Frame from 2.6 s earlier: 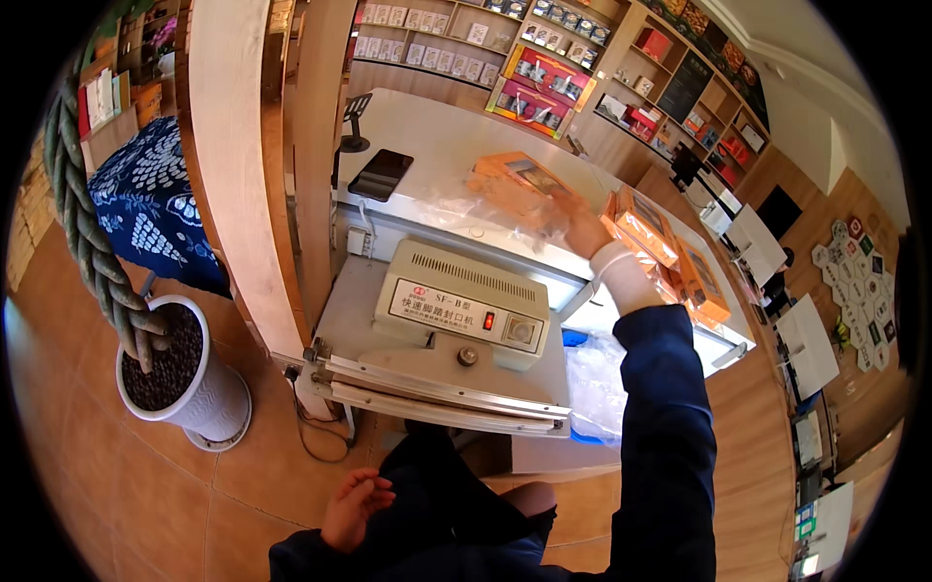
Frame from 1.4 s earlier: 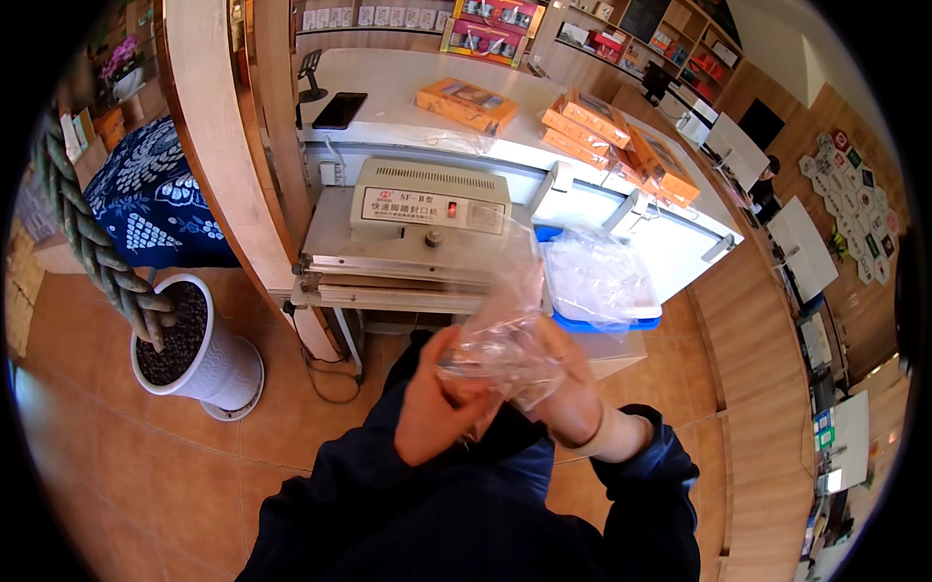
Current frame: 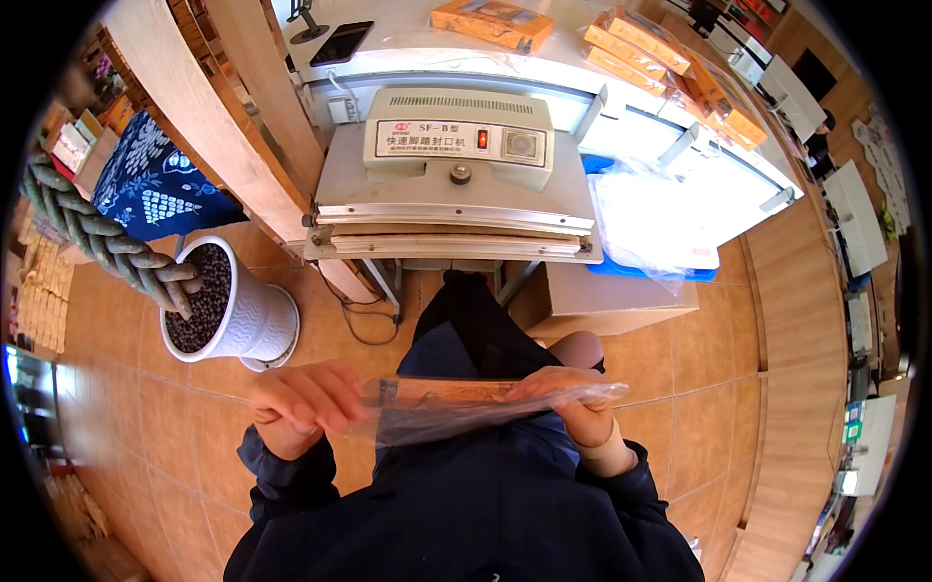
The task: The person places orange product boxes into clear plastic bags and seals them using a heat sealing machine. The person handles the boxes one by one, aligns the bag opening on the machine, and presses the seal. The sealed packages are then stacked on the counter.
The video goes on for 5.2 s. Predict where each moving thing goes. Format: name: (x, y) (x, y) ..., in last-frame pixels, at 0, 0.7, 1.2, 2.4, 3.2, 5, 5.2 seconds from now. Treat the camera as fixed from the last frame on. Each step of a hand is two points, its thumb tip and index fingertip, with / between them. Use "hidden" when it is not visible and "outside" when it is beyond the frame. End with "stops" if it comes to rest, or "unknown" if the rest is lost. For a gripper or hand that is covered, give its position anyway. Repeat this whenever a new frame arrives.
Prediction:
orange box in clear plastic bag: (454, 396) (469, 381) (462, 381) (453, 366) (470, 346) (451, 331) (453, 330)
left hand: (305, 425)/(307, 420) (415, 370)/(422, 342) (404, 350)/(416, 339) (395, 317)/(419, 318) (404, 295)/(423, 292) (401, 279)/(411, 278) (401, 276)/(411, 276)
right hand: (550, 395)/(527, 391) (580, 274)/(563, 276) (535, 251)/(526, 260) (542, 224)/(530, 238) (544, 258)/(533, 270) (540, 180)/(549, 197) (524, 188)/(531, 194)

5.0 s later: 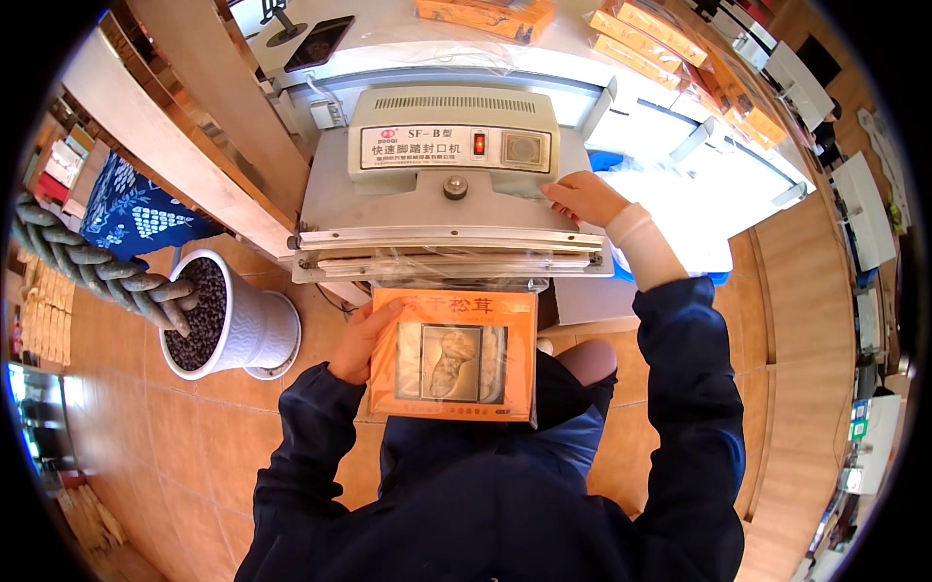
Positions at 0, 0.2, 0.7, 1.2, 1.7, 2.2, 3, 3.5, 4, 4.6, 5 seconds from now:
orange box in clear plastic bag: (453, 355) (454, 353) (466, 351) (474, 348) (481, 354) (476, 344) (473, 336) stops
left hand: (397, 303)/(409, 298) (396, 300)/(408, 297) (411, 297)/(424, 290) (417, 300)/(430, 294) (381, 272)/(393, 256) (383, 276)/(388, 253) (401, 306)/(411, 292) (396, 311)/(405, 295) (388, 283)/(384, 253) (389, 282)/(384, 260) (393, 290)/(380, 270)
right hand: (545, 187)/(556, 203) (528, 194)/(535, 200) (549, 178)/(552, 179) (560, 332)/(553, 317) (548, 340)/(534, 322) (543, 337)/(530, 324) (539, 328)/(524, 320) stops

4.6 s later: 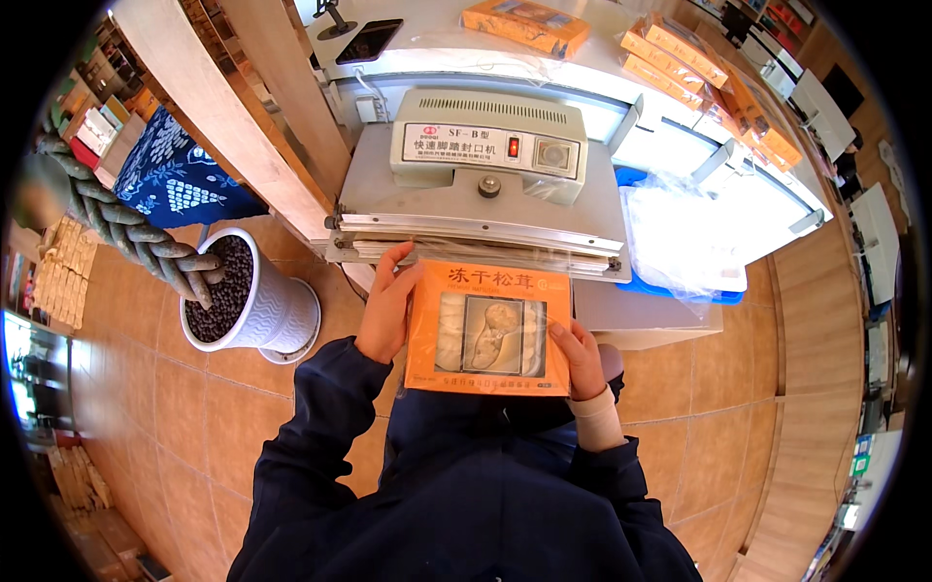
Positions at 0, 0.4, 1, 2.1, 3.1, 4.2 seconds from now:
left hand: (420, 266)/(416, 246) (422, 274)/(410, 257) (431, 290)/(440, 284) (425, 296)/(434, 285) (426, 299)/(433, 286) (423, 309)/(430, 292)
right hand: (556, 326)/(543, 317) (557, 326)/(543, 318) (558, 323)/(547, 316) (583, 194)/(571, 189) (597, 294)/(587, 298) (542, 328)/(534, 319)

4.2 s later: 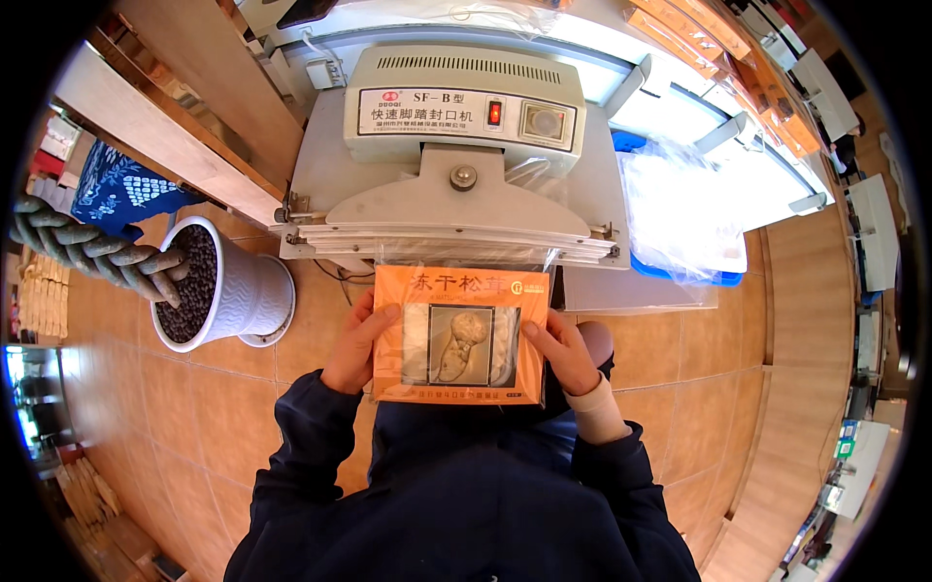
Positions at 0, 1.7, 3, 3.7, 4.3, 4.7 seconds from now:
orange box in clear plastic bag: (460, 335) (460, 338) (459, 332) (457, 363) (458, 384) (463, 379)
left hand: (394, 308)/(401, 285) (393, 309)/(400, 289) (392, 304)/(401, 286) (388, 338)/(396, 308) (403, 351)/(411, 309) (412, 342)/(421, 307)
right hand: (530, 324)/(520, 310) (527, 330)/(519, 317) (527, 324)/(517, 317) (542, 347)/(526, 338) (616, 269)/(600, 257) (607, 281)/(596, 270)

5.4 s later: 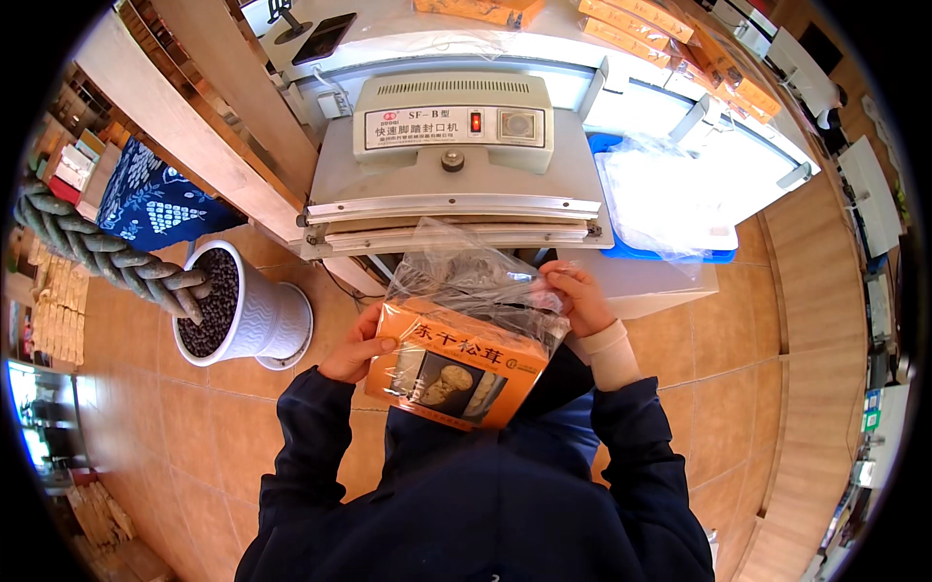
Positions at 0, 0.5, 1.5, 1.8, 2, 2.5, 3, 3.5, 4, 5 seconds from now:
orange box in clear plastic bag: (456, 368) (434, 369) (432, 364) (412, 379) (387, 393) (421, 355) (473, 386) (490, 363) (484, 383) (476, 315)
left hand: (393, 341)/(401, 302) (384, 346)/(411, 291) (396, 322)/(415, 284) (373, 328)/(397, 300) (343, 342)/(369, 318) (358, 333)/(371, 309) (375, 260)/(399, 255) (381, 270)/(413, 272) (405, 282)/(420, 288) (417, 268)/(426, 254)
right hand: (555, 277)/(545, 271) (586, 297)/(564, 260) (605, 267)/(598, 260) (546, 277)/(535, 274) (511, 285)/(501, 285) (540, 305)/(531, 294) (533, 365)/(522, 323) (548, 338)/(539, 310) (542, 345)/(527, 324) unknown

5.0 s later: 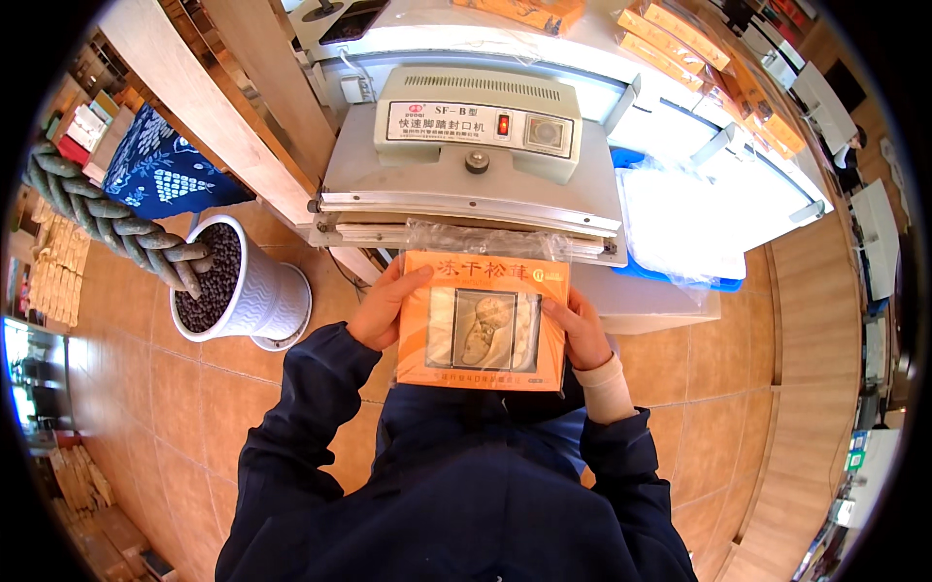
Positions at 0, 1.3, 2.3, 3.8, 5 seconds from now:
orange box in clear plastic bag: (484, 322) (503, 367) (485, 338) (464, 328) (468, 323)
left hand: (429, 268)/(438, 254) (420, 240)/(437, 242) (429, 269)/(424, 224) (411, 302)/(415, 279) (416, 302)/(420, 277)

